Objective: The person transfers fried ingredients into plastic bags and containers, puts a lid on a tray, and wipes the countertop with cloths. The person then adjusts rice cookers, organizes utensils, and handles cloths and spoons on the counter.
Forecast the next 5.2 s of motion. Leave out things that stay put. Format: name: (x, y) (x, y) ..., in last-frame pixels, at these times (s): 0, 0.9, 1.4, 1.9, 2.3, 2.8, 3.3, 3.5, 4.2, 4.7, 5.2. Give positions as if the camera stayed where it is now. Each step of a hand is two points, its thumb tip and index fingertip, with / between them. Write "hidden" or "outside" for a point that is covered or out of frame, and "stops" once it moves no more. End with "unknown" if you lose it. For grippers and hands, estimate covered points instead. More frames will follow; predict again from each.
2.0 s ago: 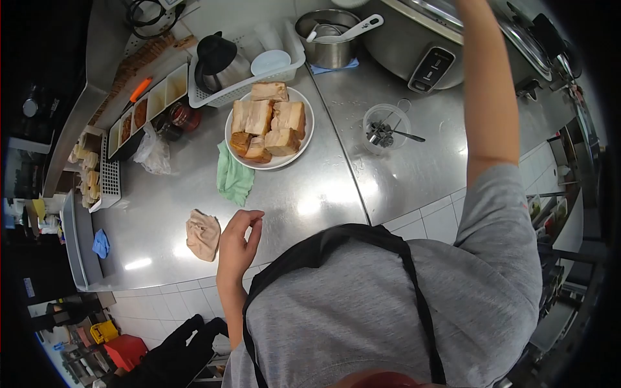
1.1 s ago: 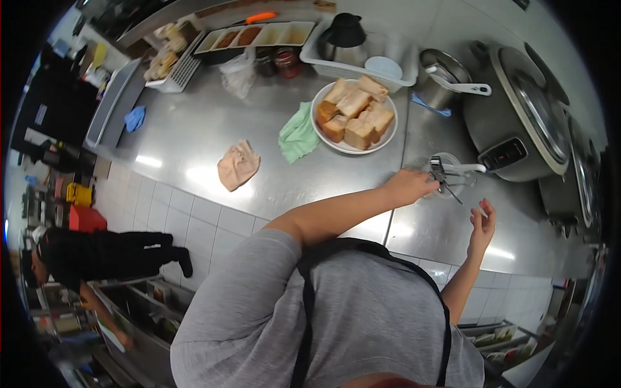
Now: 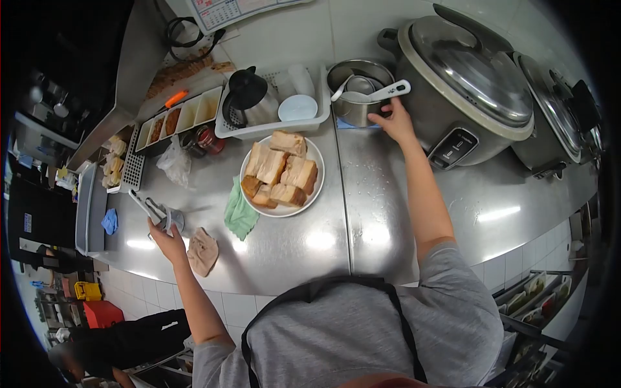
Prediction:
steel pot with bowls inside: (360, 93) (362, 98) (365, 105) (367, 117) (371, 99) (361, 89) stops
white rice paddle: (378, 94) (380, 139) (352, 63) (369, 162) (361, 77) (357, 91) stops
white rice paddle: (341, 91) (352, 104) (333, 65) (350, 121) (366, 66) (339, 62) stops
white plate of pork belly: (282, 174) (282, 174) (282, 174) (282, 174) (282, 174) (282, 174) (282, 174) (282, 174) (283, 173) (363, 162) (379, 159)
left hand: (171, 224)/(152, 216) (370, 134)/(383, 122) (369, 65)/(363, 61) (363, 154)/(380, 148) (368, 92)/(362, 72) (277, 167)/(259, 133) (220, 283)/(210, 271) (221, 292)/(214, 283) (272, 357)/(271, 356) (259, 325)/(254, 322) (257, 331)/(256, 330)
right hand: (372, 116)/(387, 93) (373, 137)/(378, 126) (372, 144)/(375, 134) (375, 153)/(379, 144) (367, 136)/(372, 128) (363, 98)/(372, 93) (358, 120)/(366, 106) (330, 140)/(332, 129) (320, 165)/(321, 166) (402, 167)/(400, 171) (412, 176)/(416, 173)

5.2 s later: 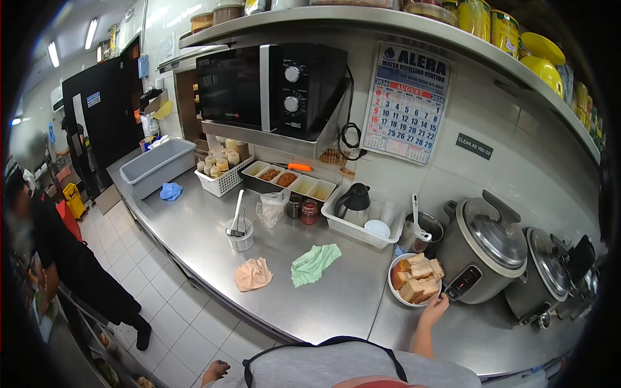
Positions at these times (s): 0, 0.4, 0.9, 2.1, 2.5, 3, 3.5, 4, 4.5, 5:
clear plastic utensil tub: (240, 235) (240, 235) (240, 235) (240, 201) (239, 187) stops
green cloth: (315, 264) (304, 266) (300, 277) (291, 272) (291, 272) (291, 272) (280, 260) (283, 261) (198, 235) (186, 229)
peach cloth: (253, 275) (253, 275) (253, 275) (253, 275) (253, 275) (242, 271) (241, 267) (232, 256) (205, 226) (205, 226)
left hand: (230, 366)/(227, 365) (210, 359)/(207, 357) (197, 384)/(198, 385) (179, 327)/(179, 327) (170, 301)/(171, 302) (185, 276)/(186, 277) (219, 268)/(229, 265) (214, 254)/(218, 253) (202, 236)/(210, 228) (181, 224)/(187, 236)
right hand: (433, 294)/(435, 294) (317, 263)/(323, 252) (300, 277)/(307, 274) (235, 207)/(243, 203) (228, 200)/(238, 189) (246, 269)/(260, 262) (279, 262)/(297, 259) (284, 253)/(295, 255) (200, 234)/(213, 233) (191, 235)/(200, 232)

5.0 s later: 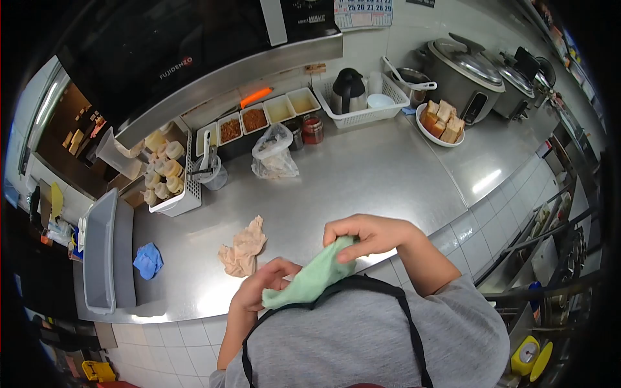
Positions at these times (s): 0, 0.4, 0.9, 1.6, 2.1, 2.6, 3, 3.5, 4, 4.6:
green cloth: (312, 275) (301, 192) (312, 247) (315, 238) (310, 221) (319, 236) (288, 205) (295, 215) (241, 160) (243, 164)
left hand: (281, 280)/(294, 280) (260, 220)/(257, 212) (271, 263)/(264, 253) (270, 279)/(276, 267) (290, 249)/(285, 235) (306, 230)/(307, 225) (282, 233)/(280, 217) (289, 224)/(291, 210) (249, 171)/(246, 159) (243, 171)/(241, 166)
right hand: (340, 269)/(333, 253) (342, 190)/(338, 177) (356, 216)/(356, 208) (371, 248)/(366, 243) (347, 230)/(345, 220) (314, 235)/(315, 222) (307, 219)/(302, 214) (283, 173)/(278, 162) (293, 179)/(288, 167) (293, 179)/(289, 167)

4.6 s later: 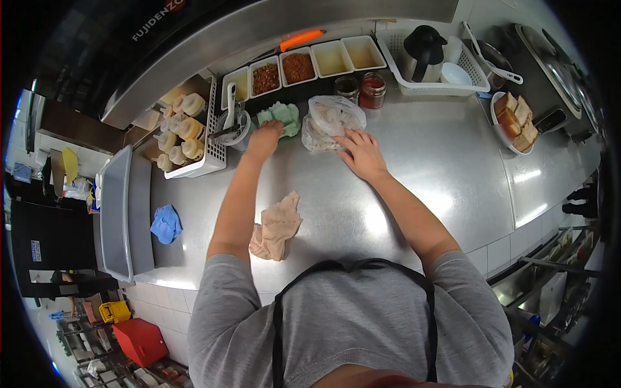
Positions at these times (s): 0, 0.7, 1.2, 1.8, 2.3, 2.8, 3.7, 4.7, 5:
clear plastic bag with container: (333, 123) (330, 124) (362, 149) stops
small black spoon: hidden hidden hidden hidden hidden hidden (274, 182) (304, 160) (295, 152)
small metal spoon: hidden hidden hidden (238, 114) (240, 107) (247, 110) (272, 170) (331, 114) (334, 101)
left hand: (279, 131)/(277, 126) (292, 126)/(289, 112) (213, 162)/(208, 156) (229, 144)/(211, 136) (227, 128)/(221, 123) (220, 124)/(221, 123) (264, 174)/(261, 172) (293, 152)/(289, 154) (291, 161)/(292, 163)
right hand: (342, 153)/(338, 138) (341, 155)/(337, 143) (260, 139)/(262, 129) (238, 96)/(242, 98) (241, 97)/(248, 92) (245, 104)/(248, 97) (277, 177)/(277, 172) (330, 129)/(332, 108) (311, 131)/(310, 122)

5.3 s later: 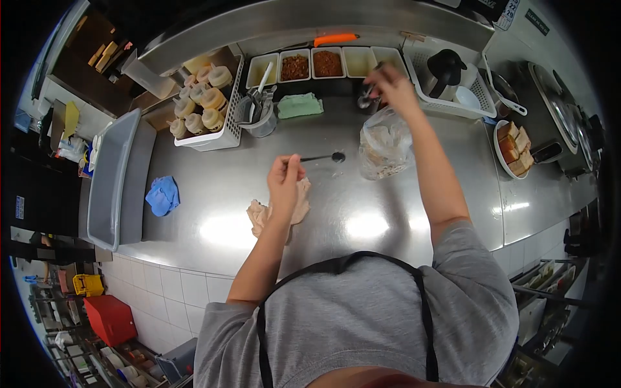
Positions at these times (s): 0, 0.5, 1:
small black spoon: (322, 157) (307, 185) (308, 186)
left hand: (296, 157)/(298, 163) (286, 184)/(290, 188) (288, 183)/(291, 188)
right hand: (372, 78)/(371, 76) (374, 59)/(374, 54) (364, 71)/(365, 72)

